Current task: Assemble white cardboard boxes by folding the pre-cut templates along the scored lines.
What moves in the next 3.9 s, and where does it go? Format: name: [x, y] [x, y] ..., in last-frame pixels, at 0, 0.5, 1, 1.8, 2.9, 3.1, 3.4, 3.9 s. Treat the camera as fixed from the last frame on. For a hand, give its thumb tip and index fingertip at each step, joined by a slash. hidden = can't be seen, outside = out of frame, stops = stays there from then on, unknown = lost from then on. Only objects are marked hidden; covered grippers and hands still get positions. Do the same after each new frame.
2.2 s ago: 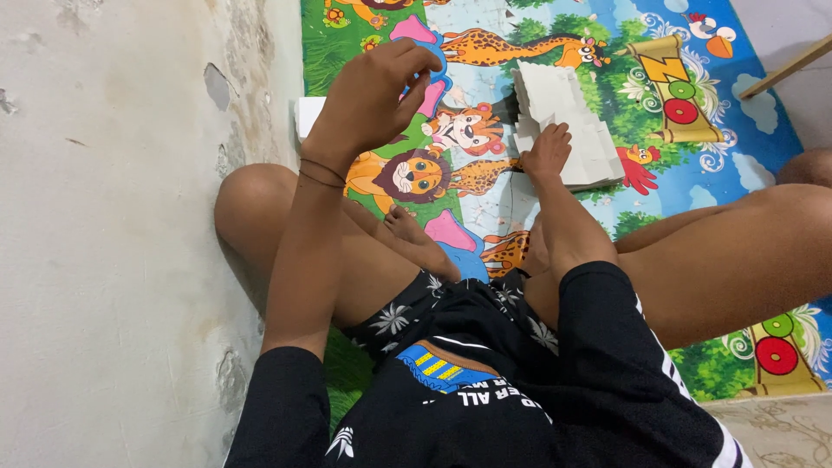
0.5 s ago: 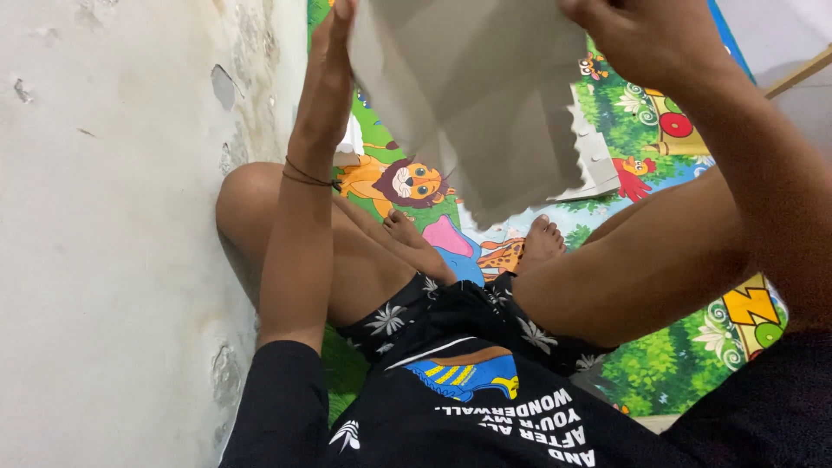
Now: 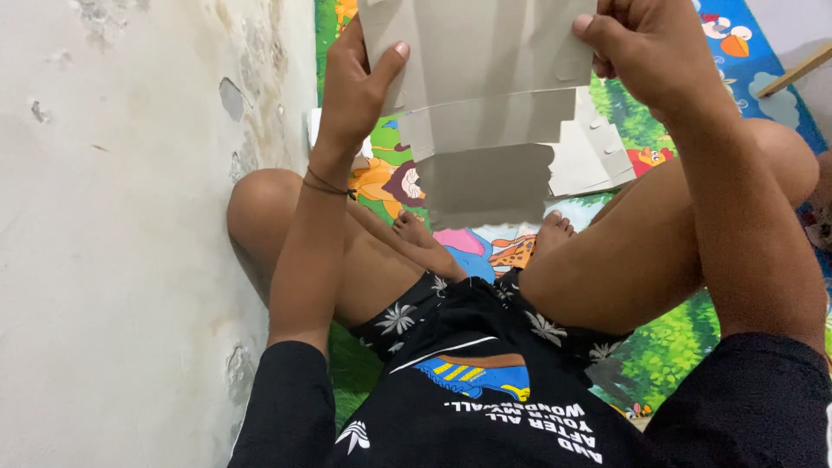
white cardboard box template: [478, 91] [468, 133] [465, 154] [455, 125] [489, 78] [488, 78] [478, 91] [478, 90]
left hand: [402, 44]/[403, 18] [437, 74]/[441, 46] [446, 64]/[439, 92] [432, 42]/[431, 50] [435, 46]/[430, 53] [435, 47]/[432, 56] [437, 49]/[430, 62] [439, 50]/[436, 56]
right hand: [581, 23]/[599, 46] [538, 28]/[561, 12] [515, 10]/[498, 2] [495, 29]/[516, 6] [453, 45]/[449, 38] stops

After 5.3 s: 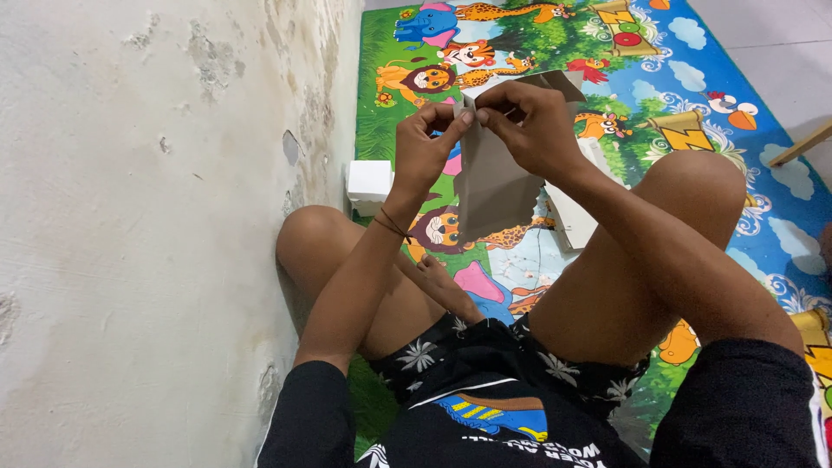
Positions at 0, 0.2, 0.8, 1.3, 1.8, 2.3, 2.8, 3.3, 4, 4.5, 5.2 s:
white cardboard box template: [504, 156] [510, 150] [545, 125] [550, 128] [558, 129] [560, 127] [538, 121] [543, 134] [508, 134] [499, 135] [493, 166]
left hand: [470, 114]/[466, 120] [470, 113]/[469, 117] [474, 119]/[476, 117] [474, 118]/[472, 119] [478, 127]/[480, 119] [486, 131]/[487, 118] [486, 134]/[471, 122] [477, 136]/[469, 89] [429, 121]/[440, 91] [425, 116]/[432, 87] [453, 97]/[458, 125]
right hand: [477, 109]/[477, 111] [476, 109]/[478, 108] [480, 110]/[481, 111] [478, 113]/[482, 118] [480, 118]/[483, 115] [486, 115]/[487, 122] [489, 121]/[487, 129] [491, 121]/[472, 126] [521, 75]/[521, 69] [534, 68]/[544, 63] [496, 103]/[507, 103]

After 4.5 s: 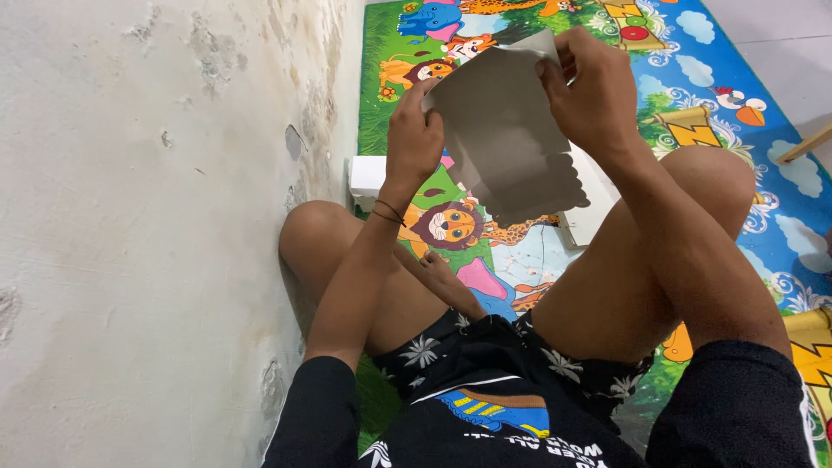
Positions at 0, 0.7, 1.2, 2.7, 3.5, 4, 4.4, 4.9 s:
white cardboard box template: [504, 130] [498, 162] [480, 159] [497, 169] [489, 167] stops
left hand: [429, 111]/[437, 81] [458, 92]/[463, 120] [456, 104]/[447, 105] [484, 115]/[485, 107] [481, 111]/[480, 105] stops
right hand: [541, 62]/[551, 57] [502, 98]/[512, 97] [496, 101]/[507, 105] [498, 102]/[511, 109] [484, 104]/[499, 113] stops

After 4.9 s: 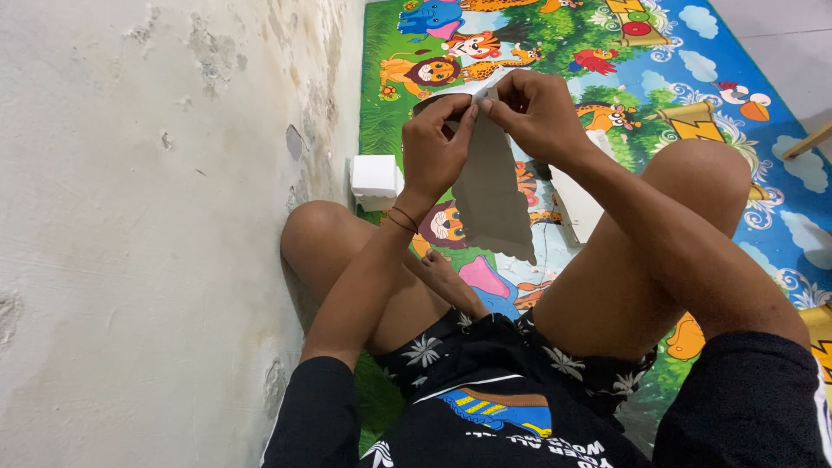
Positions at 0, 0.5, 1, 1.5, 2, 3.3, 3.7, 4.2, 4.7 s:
white cardboard box template: [489, 164] [489, 164] [479, 164] [480, 164] [474, 161] [467, 156] stops

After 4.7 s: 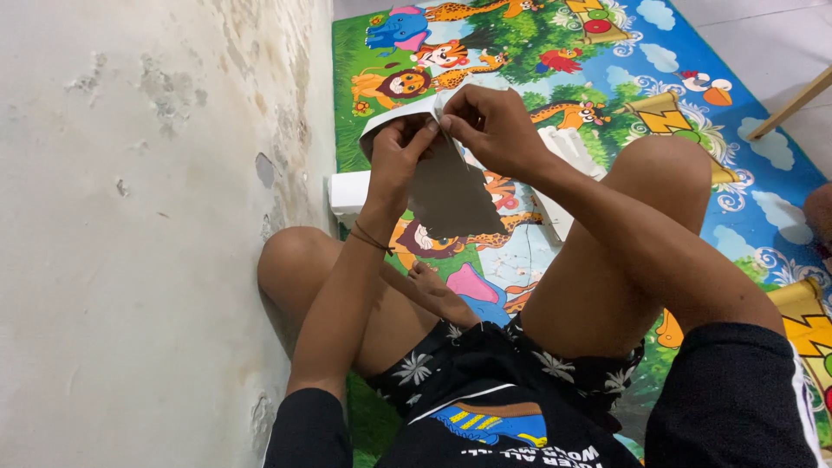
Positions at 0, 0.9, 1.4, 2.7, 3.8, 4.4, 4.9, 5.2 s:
white cardboard box template: [439, 166] [437, 169] [435, 168] [449, 163] [441, 160] [421, 142] [415, 133] [409, 129]
left hand: [435, 124]/[438, 122] [437, 123]/[434, 121] [438, 121]/[435, 121] [439, 123]/[434, 113] [418, 109]/[409, 102] [456, 123]/[442, 102] [472, 158]/[453, 104] [466, 148]/[449, 102]
right hand: [443, 118]/[452, 125] [447, 118]/[445, 120] [445, 119]/[445, 121] [447, 135]/[442, 123] [467, 143]/[461, 128] [457, 134]/[454, 124] [458, 120]/[453, 124] [454, 112]/[447, 112]

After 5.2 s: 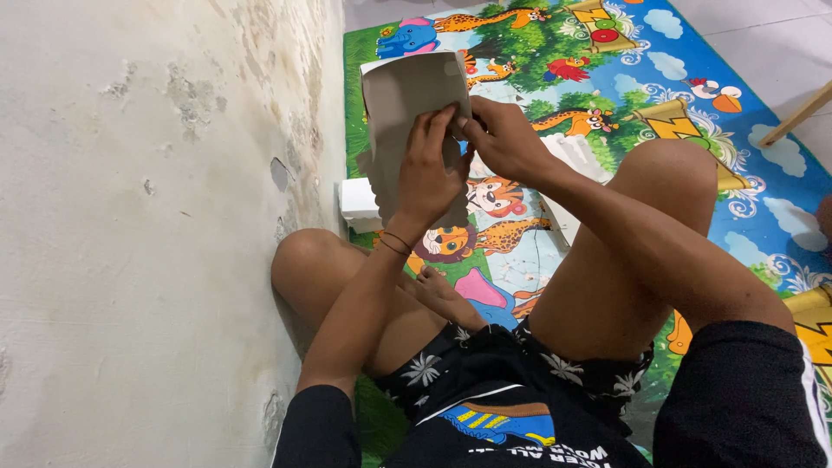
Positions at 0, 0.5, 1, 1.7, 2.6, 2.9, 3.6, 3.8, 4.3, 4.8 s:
white cardboard box template: [416, 133] [424, 133] [427, 140] [432, 148] [424, 132] [423, 129] [426, 146] [419, 136] [426, 144] [421, 139]
left hand: [472, 151]/[455, 106] [454, 140]/[446, 116] [446, 127]/[444, 122] [437, 125]/[430, 122] [463, 144]/[451, 107] [459, 137]/[453, 109] [451, 127]/[444, 117] [443, 128]/[439, 116] stops
right hand: [461, 116]/[453, 116] [474, 108]/[466, 109] [460, 118]/[455, 104] [468, 123]/[459, 96] [473, 111]/[466, 89] [463, 108]/[466, 92] [460, 116]/[461, 93] stops

